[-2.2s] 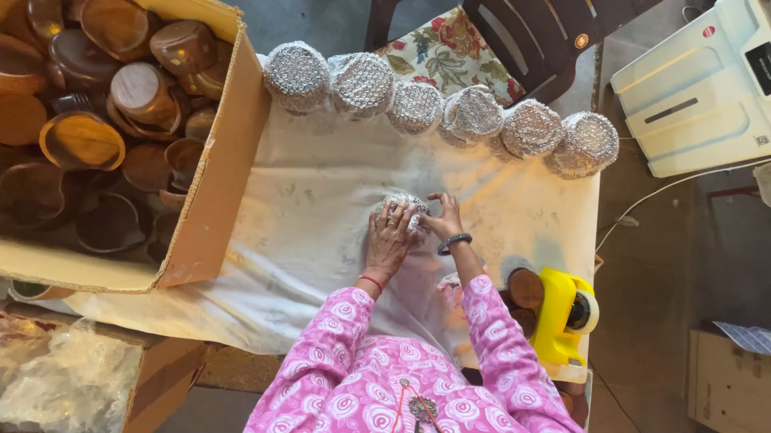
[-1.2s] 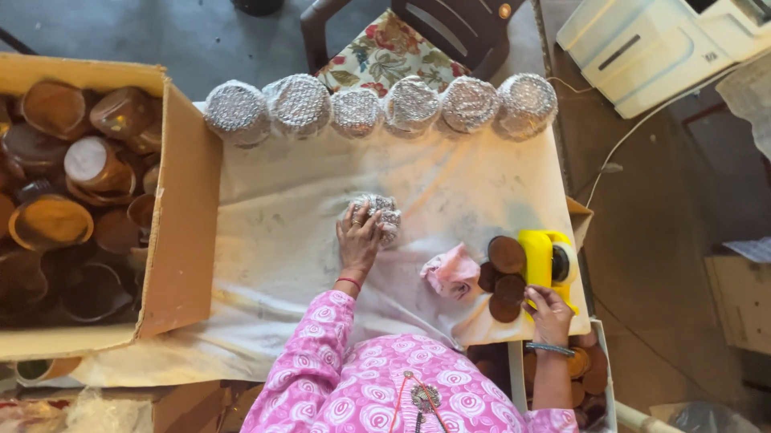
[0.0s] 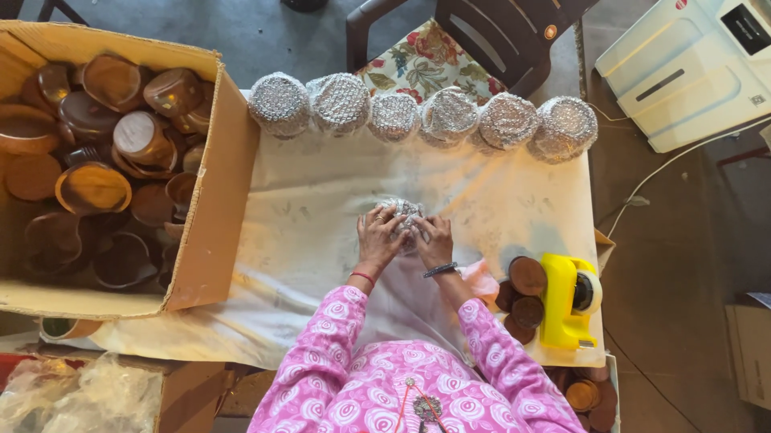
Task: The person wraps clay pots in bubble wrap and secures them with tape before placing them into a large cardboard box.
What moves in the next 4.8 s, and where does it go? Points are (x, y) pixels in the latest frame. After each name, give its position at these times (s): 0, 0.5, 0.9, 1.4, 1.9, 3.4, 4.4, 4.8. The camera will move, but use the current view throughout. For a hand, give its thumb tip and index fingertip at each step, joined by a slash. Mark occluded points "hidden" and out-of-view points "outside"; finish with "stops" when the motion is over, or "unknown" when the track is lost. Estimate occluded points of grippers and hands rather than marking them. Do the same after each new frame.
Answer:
left hand: (408, 233)/(405, 217) (400, 225)/(403, 219) (400, 226)/(402, 218) (371, 235)/(354, 212) (380, 220)/(378, 220) (392, 240)/(403, 225) (382, 241)/(394, 226) (382, 241)/(391, 226)
right hand: (415, 228)/(414, 218) (410, 223)/(412, 221) (402, 239)/(404, 227) (396, 246)/(403, 225) (395, 246)/(402, 226) (470, 264)/(470, 256) (575, 318)/(576, 319) (580, 333)/(575, 335)

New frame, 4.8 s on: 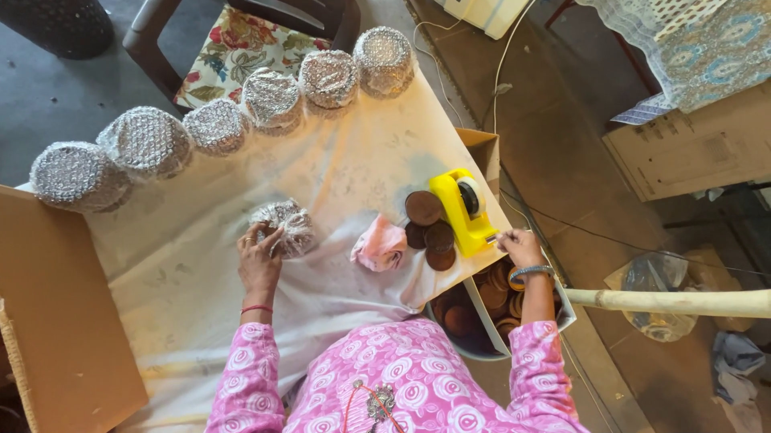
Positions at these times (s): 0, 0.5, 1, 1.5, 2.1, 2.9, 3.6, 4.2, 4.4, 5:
bubble-wrapped pot: (284, 229) (288, 228) (295, 224) (293, 226) (292, 227) (292, 228) (300, 227) (304, 232) (299, 232) (293, 234)
left hand: (283, 248)/(283, 230) (286, 247)/(287, 230) (294, 241)/(295, 226) (293, 242)/(295, 230) (295, 244)/(295, 228) (290, 246)/(293, 230) (296, 242)/(262, 238) (289, 239)/(281, 220) (290, 238)/(282, 222) (298, 246)/(263, 225)
right hand: (499, 234)/(497, 237) (504, 249)/(506, 246) (348, 250)/(351, 244) (305, 224)/(307, 223) (306, 216)/(298, 209) (305, 212)/(296, 182) (328, 212)/(322, 208) (332, 253)/(331, 241) (332, 236)/(333, 219) (309, 234)/(290, 215)

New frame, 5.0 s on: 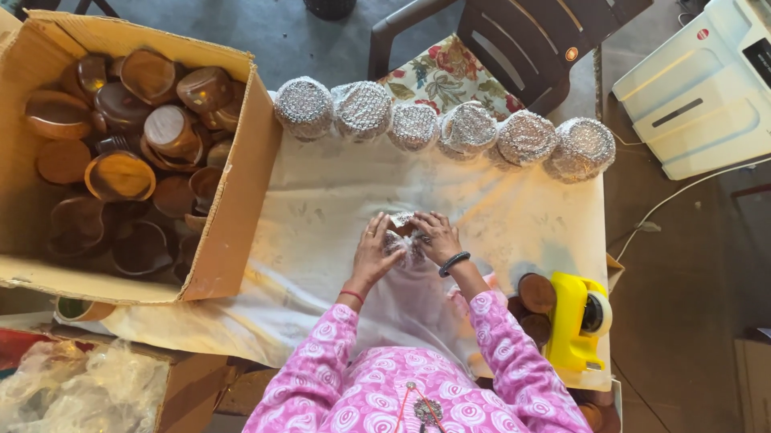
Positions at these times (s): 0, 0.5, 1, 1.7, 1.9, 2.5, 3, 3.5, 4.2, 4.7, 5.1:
left hand: (405, 249)/(387, 215) (407, 254)/(399, 221) (407, 254)/(402, 221) (407, 253)/(406, 221) (407, 254)/(405, 222) (406, 253)/(407, 223) (398, 254)/(398, 223) (397, 252)/(396, 225) (398, 249)/(396, 223) (400, 252)/(401, 224) (404, 253)/(390, 203)
right hand: (416, 245)/(411, 220) (416, 245)/(410, 220) (417, 243)/(411, 212) (428, 228)/(424, 217) (425, 234)/(415, 221) (436, 256)/(435, 244) (607, 346)/(610, 344) (583, 335)/(585, 336) (578, 359)/(570, 363) (558, 367)/(559, 378) (435, 250)/(439, 251)

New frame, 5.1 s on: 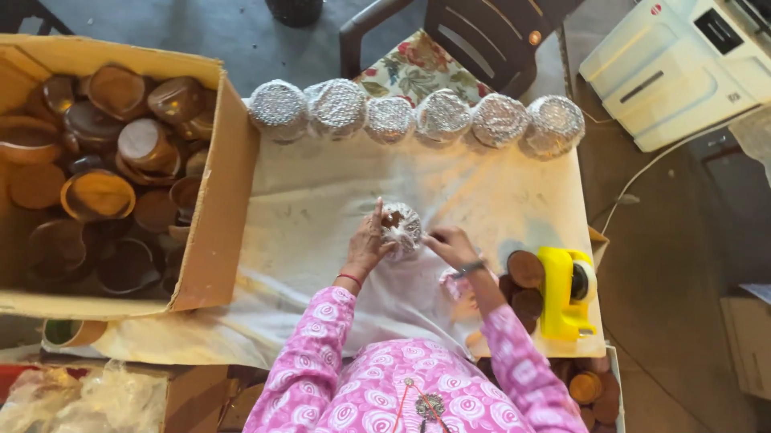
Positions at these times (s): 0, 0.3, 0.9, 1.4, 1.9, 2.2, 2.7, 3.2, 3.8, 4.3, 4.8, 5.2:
bubble-wrapped pot: (398, 230) (395, 227) (395, 232) (400, 229) (402, 229) (401, 230) (399, 234) (400, 238) (382, 256) (388, 260) (393, 257) (415, 184)
left hand: (396, 247)/(377, 198) (396, 247)/(375, 196) (394, 248)/(378, 198) (396, 246)/(385, 200) (396, 246)/(388, 204) (396, 247)/(389, 205) (368, 223)/(357, 206) (371, 234)/(378, 233) (346, 234)/(377, 223) (351, 238)/(381, 226) (349, 241)/(374, 238) (335, 263)/(351, 263)
right hand: (426, 240)/(431, 241) (392, 207)/(398, 210) (391, 213)/(401, 212) (405, 218)/(409, 214) (404, 223)/(415, 219) (427, 225)/(440, 229) (436, 255)/(440, 254) (424, 240)/(421, 233) (424, 269)/(427, 251) (418, 263)/(409, 263) (420, 264)/(417, 266) (439, 198)/(439, 206)

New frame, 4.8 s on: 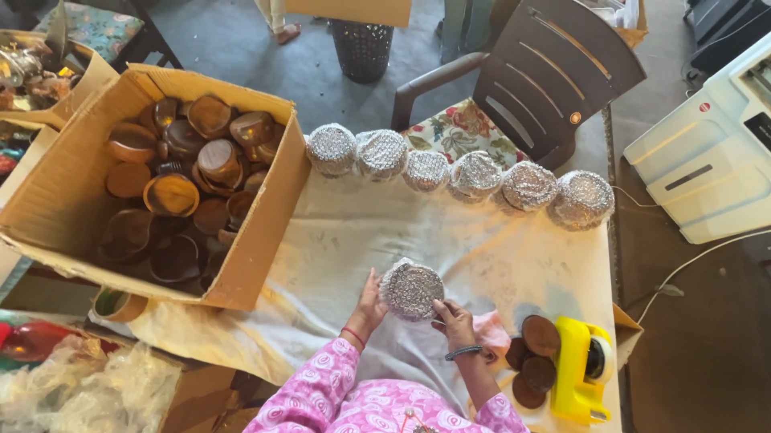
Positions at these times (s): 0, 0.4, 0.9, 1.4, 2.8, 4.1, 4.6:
bubble-wrapped pot: (411, 290) (439, 223) (443, 169) (441, 171) (435, 157) (427, 155) (419, 153)
left hand: (371, 269)/(395, 270) (354, 289)/(370, 292) (362, 304)/(376, 307) (365, 307)/(380, 310) (369, 305)/(384, 308) stops
right hand: (436, 301)/(433, 303) (462, 240)/(461, 247) (463, 187)/(462, 194) (459, 191)/(458, 198) (436, 165)/(449, 134) (440, 200)/(425, 148) (429, 186)/(437, 140)

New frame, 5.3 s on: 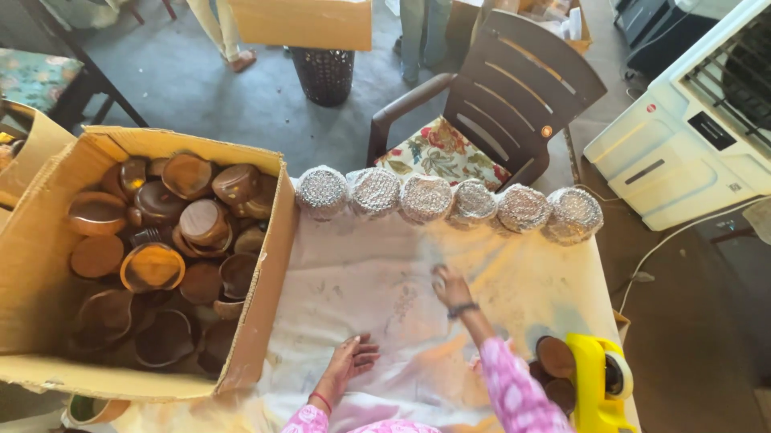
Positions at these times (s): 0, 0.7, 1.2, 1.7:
pink cloth rag: (478, 367) (481, 380) (422, 361) (508, 357)
left hand: (357, 337)/(369, 336) (388, 384)/(386, 390) (380, 388)/(379, 377) (222, 344)/(223, 326)
right hand: (434, 282)/(432, 270) (469, 380)/(474, 359) (419, 356)/(416, 350) (499, 356)/(507, 341)

